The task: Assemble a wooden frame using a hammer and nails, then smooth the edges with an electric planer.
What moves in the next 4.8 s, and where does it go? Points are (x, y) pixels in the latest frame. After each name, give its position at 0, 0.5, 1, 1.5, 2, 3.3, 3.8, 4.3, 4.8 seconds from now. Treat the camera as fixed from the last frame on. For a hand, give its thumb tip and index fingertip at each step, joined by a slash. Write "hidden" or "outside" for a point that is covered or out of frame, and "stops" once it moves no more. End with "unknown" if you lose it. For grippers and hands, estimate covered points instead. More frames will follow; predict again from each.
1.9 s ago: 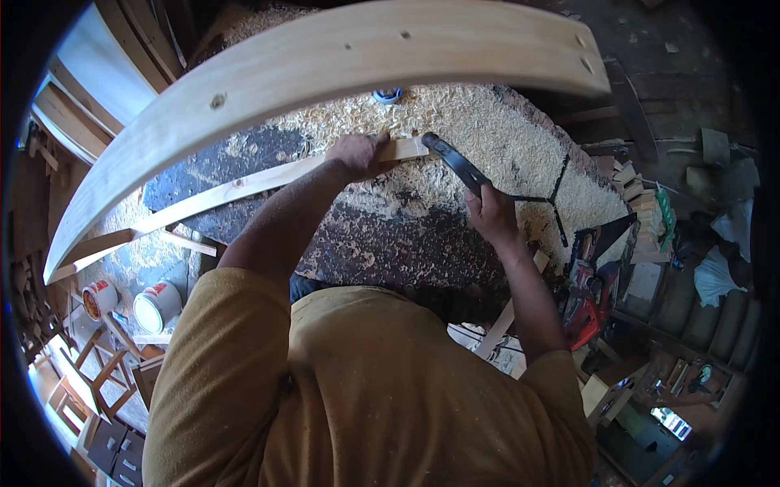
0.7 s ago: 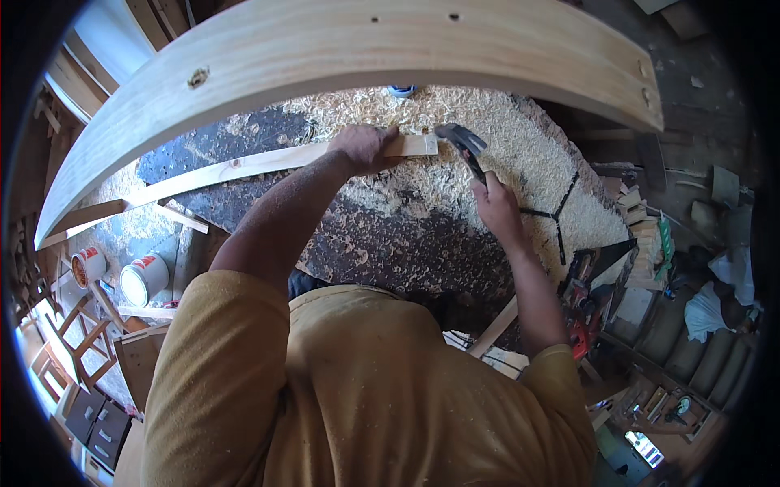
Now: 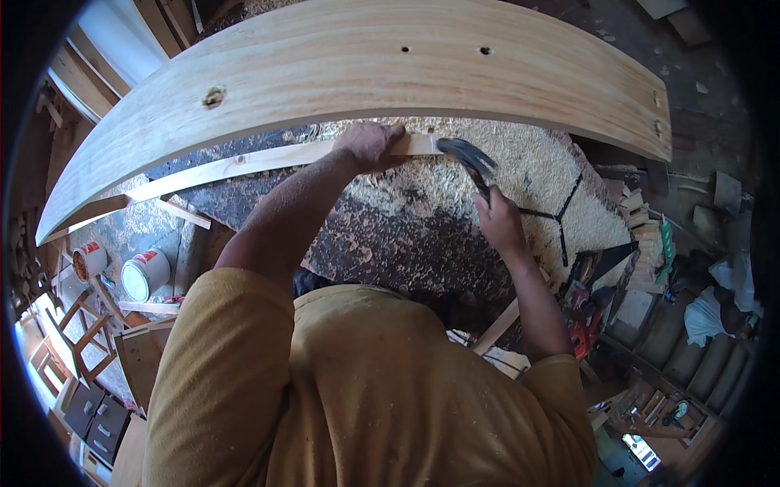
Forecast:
claw hammer: (480, 181) (477, 177) (467, 196) (455, 290) (419, 443) (488, 195) (458, 165) (452, 164) (455, 175)
long two-rail wooden frame: (299, 78) (171, 136) (204, 27) (139, 25) (269, 190) (245, 60) (242, 37) (238, 60) (275, 88)
left hand: (407, 165)/(397, 140) (260, 205)/(237, 186) (88, 146)/(75, 112) (130, 71)/(135, 80) (259, 184)/(244, 189) (69, 179)/(81, 183) (69, 149)/(78, 145) (89, 211)/(92, 202) (415, 167)/(402, 137)
right hand: (478, 198)/(489, 199) (475, 197)/(484, 198) (445, 214)/(455, 212) (488, 377)/(537, 330) (505, 460)/(551, 396) (479, 176)/(477, 179) (447, 149)/(450, 152) (441, 150)/(446, 153) (444, 152)/(452, 162)

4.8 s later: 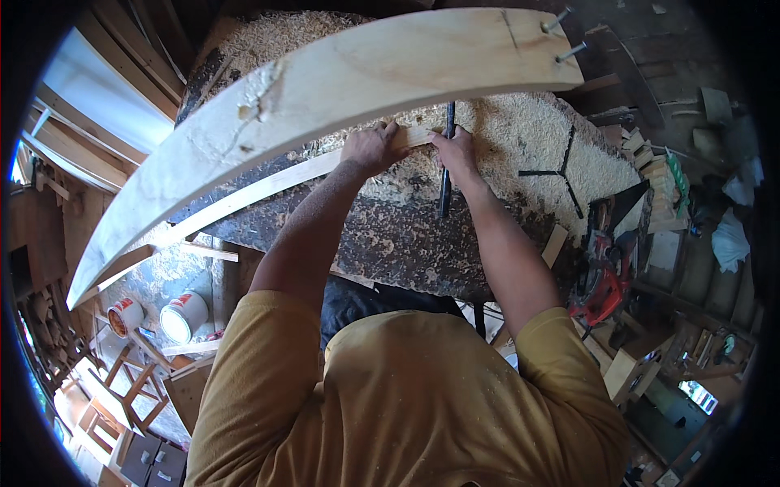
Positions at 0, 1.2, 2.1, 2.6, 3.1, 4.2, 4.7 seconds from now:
claw hammer: (448, 152) (490, 141) (472, 132) (462, 149) (467, 137) (499, 191) (499, 191)
long two-rail wooden frame: (262, 116) (204, 96) (225, 103) (233, 98) (234, 106) (255, 135) (135, 184)
left hand: (409, 154)/(390, 129) (406, 152)/(388, 133) (405, 151)/(387, 133) (407, 152)/(390, 134) (407, 154)/(389, 136) (409, 152)/(391, 133) (151, 258)/(164, 202)
right hand: (432, 134)/(443, 140) (470, 153)/(478, 154) (468, 151)/(473, 149) (462, 158)/(470, 159) (473, 155)/(482, 160) (522, 156)/(533, 132) (433, 70)/outside

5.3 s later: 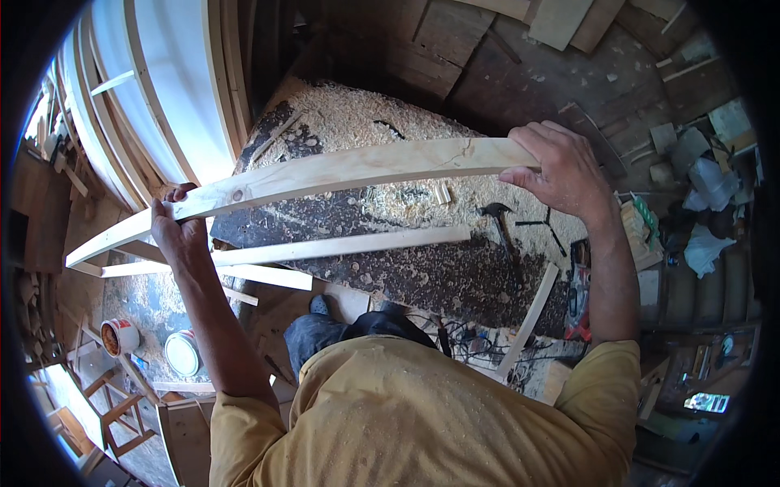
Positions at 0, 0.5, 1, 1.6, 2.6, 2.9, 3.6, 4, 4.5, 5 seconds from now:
long two-rail wooden frame: (311, 174) (257, 200) (303, 198) (472, 221) (428, 239) (417, 238) (454, 276) (434, 303) (342, 269) (384, 251)
short wooden slat: (530, 320) (530, 320) (530, 320) (530, 320) (590, 300) (584, 291) (568, 299) (572, 321) (515, 329) (482, 317)
left hand: (152, 200)/(165, 197) (169, 182)/(181, 180) (239, 196)/(239, 186) (464, 248)/(451, 190) (510, 258)/(507, 211) (511, 263)/(507, 216) (510, 301)/(512, 242) (502, 316)/(511, 256) (486, 317)/(494, 262) (396, 275)/(397, 239)
right hand: (505, 183)/(520, 146) (534, 245)/(545, 206) (559, 269)/(573, 235) (601, 284)/(605, 282) (579, 287)/(580, 279) (558, 276)/(559, 273) (534, 291)/(534, 290) (539, 308)/(541, 306) (510, 306)/(511, 303) (473, 301)/(476, 305)

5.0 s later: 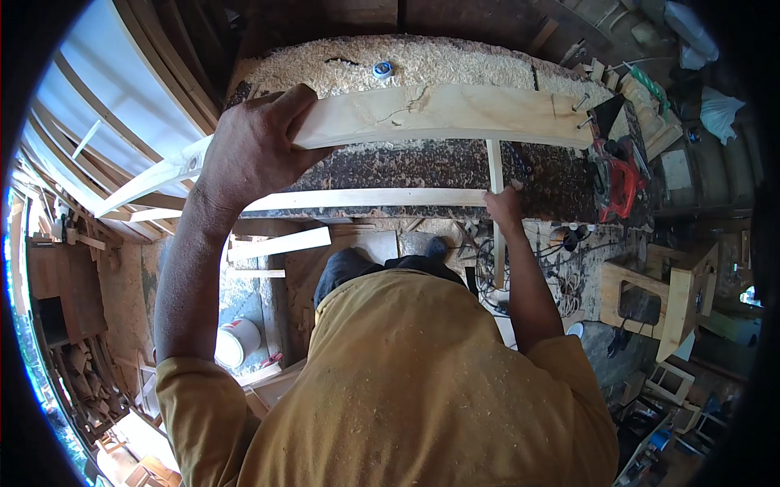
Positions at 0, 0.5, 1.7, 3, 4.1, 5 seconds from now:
long two-rail wooden frame: (305, 124) (312, 157) (294, 144) (303, 145) (316, 149) (316, 134)
short wooden slat: (498, 207) (491, 239) (473, 211) (532, 204) (471, 192) (465, 177)
left hand: (329, 144)/(313, 107) (324, 173)/(314, 138) (315, 166)/(297, 130) (328, 184)/(288, 137) (335, 196)/(290, 132) (501, 177)/(489, 124)
right hand: (484, 194)/(491, 199) (476, 219)/(483, 219) (461, 216)/(470, 216) (493, 196)/(498, 193) (452, 197)/(463, 183) (455, 184)/(467, 175)

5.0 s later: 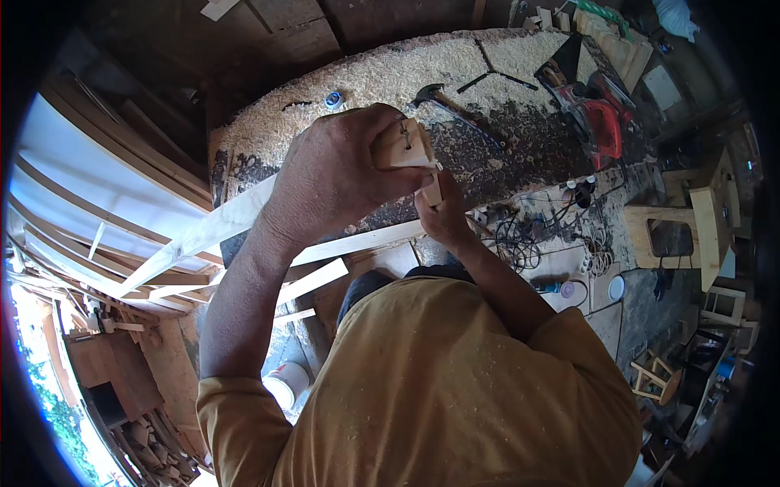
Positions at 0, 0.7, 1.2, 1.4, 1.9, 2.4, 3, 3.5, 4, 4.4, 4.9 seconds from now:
long two-rail wooden frame: (244, 209) (244, 212) (247, 211) (238, 214) (236, 226) (226, 232) (228, 228) (243, 229) (262, 227) (239, 218) (237, 213)
short wooden slat: (430, 180) (427, 197) (433, 195) (421, 162) (407, 170) (423, 188) (446, 185) (405, 188) (387, 185) (425, 203) (439, 197)
left hand: (421, 181)/(395, 134) (411, 174)/(389, 139) (415, 181)/(392, 138) (407, 185)/(394, 138) (401, 190)/(385, 140) (404, 174)/(389, 132) (411, 169)/(387, 149) (401, 184)/(392, 132) (404, 178)/(396, 130) (408, 185)/(393, 140) (419, 179)/(394, 133)
right hand: (417, 191)/(424, 179) (419, 173)/(420, 110) (433, 169)/(413, 115) (418, 195)/(403, 121) (395, 200)/(386, 128) (433, 223)/(426, 173) (447, 228)/(441, 213) (441, 233)/(437, 216) (439, 232)/(437, 217) (444, 235)/(440, 219) (447, 231)/(440, 215)

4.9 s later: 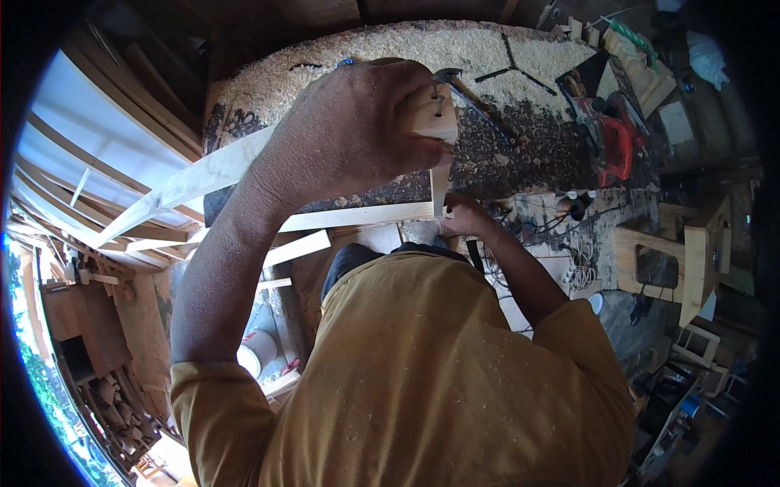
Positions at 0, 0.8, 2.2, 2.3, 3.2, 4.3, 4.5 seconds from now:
claw hammer: (474, 106) (476, 100) hidden hidden (561, 54) (592, 43) hidden
long two-rail wooden frame: (225, 164) (240, 158) (243, 161) (244, 160) (239, 162) (227, 162) (228, 158)
short wooden slat: (439, 183) (446, 185) (426, 192) (427, 187) (423, 182) (435, 181) (428, 181)
left hand: (438, 158)/(419, 102) (431, 165)/(419, 106) (444, 161)/(424, 106) (442, 160)/(431, 101) (437, 152)/(427, 116) (441, 170)/(419, 127) (445, 162)/(423, 127)
right hand: (441, 219)/(436, 202) (487, 130)/(489, 118) unknown

